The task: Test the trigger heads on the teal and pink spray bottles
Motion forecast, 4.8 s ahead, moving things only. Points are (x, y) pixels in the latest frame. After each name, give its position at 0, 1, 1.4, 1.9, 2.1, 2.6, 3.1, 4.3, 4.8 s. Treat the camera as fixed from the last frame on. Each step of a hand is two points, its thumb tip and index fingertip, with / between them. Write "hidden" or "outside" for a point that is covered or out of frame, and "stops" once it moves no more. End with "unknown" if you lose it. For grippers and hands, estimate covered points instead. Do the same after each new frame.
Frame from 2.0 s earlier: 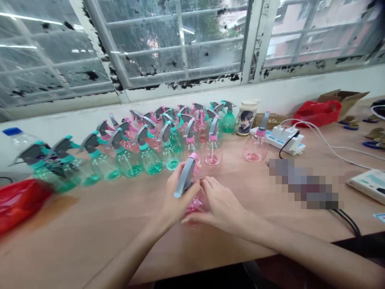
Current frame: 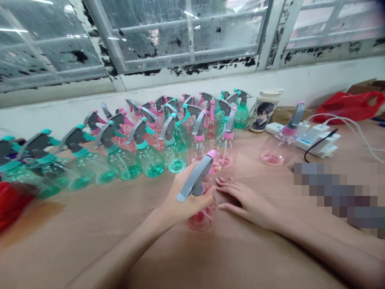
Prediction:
left hand: (212, 185)/(213, 173) (212, 181)/(210, 177) (211, 184)/(213, 171) (212, 186)/(212, 173) (213, 187)/(212, 175) (216, 182)/(212, 184) (212, 182)/(212, 174) (210, 183)/(209, 184) (211, 181)/(210, 172)

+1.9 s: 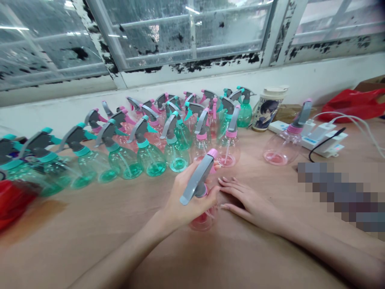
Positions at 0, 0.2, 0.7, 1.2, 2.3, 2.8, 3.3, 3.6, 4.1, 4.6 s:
left hand: (215, 186)/(215, 173) (216, 187)/(215, 175) (219, 183)/(215, 184) (215, 182)/(214, 174) (213, 183)/(212, 185) (214, 181)/(212, 172) (213, 181)/(211, 174) (214, 180)/(211, 174) (213, 182)/(212, 178) (215, 182)/(211, 166)

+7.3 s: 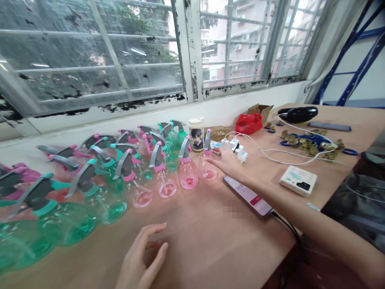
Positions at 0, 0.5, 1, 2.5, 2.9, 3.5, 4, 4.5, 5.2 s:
pink spray bottle with grey trigger head: (209, 161) (210, 172) (167, 243) outside outside outside outside outside outside
left hand: (163, 242)/(164, 229) (166, 247)/(168, 238) (151, 278)/(146, 237) outside/(75, 259) outside/(65, 280) outside/(74, 250) outside/(76, 252) outside outside/(72, 254)
right hand: (206, 158)/(212, 151) (207, 171)/(212, 164) (159, 258)/(169, 234) (153, 253)/(152, 229) (154, 256)/(151, 232) (144, 275)/(142, 248) (132, 280)/(129, 252) stops

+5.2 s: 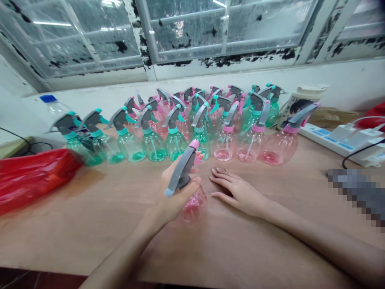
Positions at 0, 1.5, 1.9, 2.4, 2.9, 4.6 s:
left hand: (199, 178)/(200, 155) (198, 181)/(204, 160) (198, 179)/(201, 152) (198, 178)/(202, 152) (196, 183)/(202, 170) (199, 180)/(207, 164)

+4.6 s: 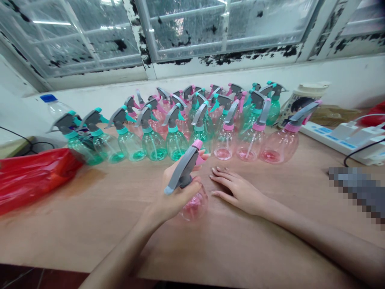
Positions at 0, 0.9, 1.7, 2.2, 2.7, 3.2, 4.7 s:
pink spray bottle with grey trigger head: (190, 189) (191, 190) (232, 188) (326, 156) (315, 137) (318, 142) (318, 142)
teal spray bottle with grey trigger head: (81, 144) (81, 144) (81, 144) hidden hidden hidden (39, 168)
left hand: (199, 179)/(207, 163) (198, 179)/(202, 154) (248, 189)/(238, 150) (236, 186)/(237, 165) (234, 184)/(237, 178) (230, 180)/(234, 173) (85, 159)/(79, 157)
right hand: (214, 194)/(208, 178) (214, 194)/(209, 178) (226, 218)/(224, 188) (322, 168)/(322, 149) (312, 146)/(314, 130) (321, 150)/(331, 126) (99, 216)/(118, 208)

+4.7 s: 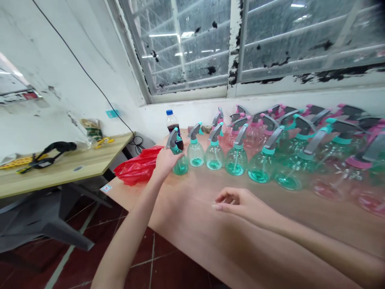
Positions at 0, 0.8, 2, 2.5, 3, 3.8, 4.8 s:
teal spray bottle with grey trigger head: (178, 157) (346, 235) (381, 225) (379, 218) (376, 218) (372, 217) outside
left hand: (184, 154)/(180, 151) (324, 231)/(288, 207) (349, 200)/(360, 179) (348, 199)/(364, 182) (348, 202)/(364, 184) (353, 202)/(363, 180) (356, 211)/(373, 194)
right hand: (213, 208)/(217, 205) (297, 245)/(288, 200) (340, 233)/(321, 206) stops

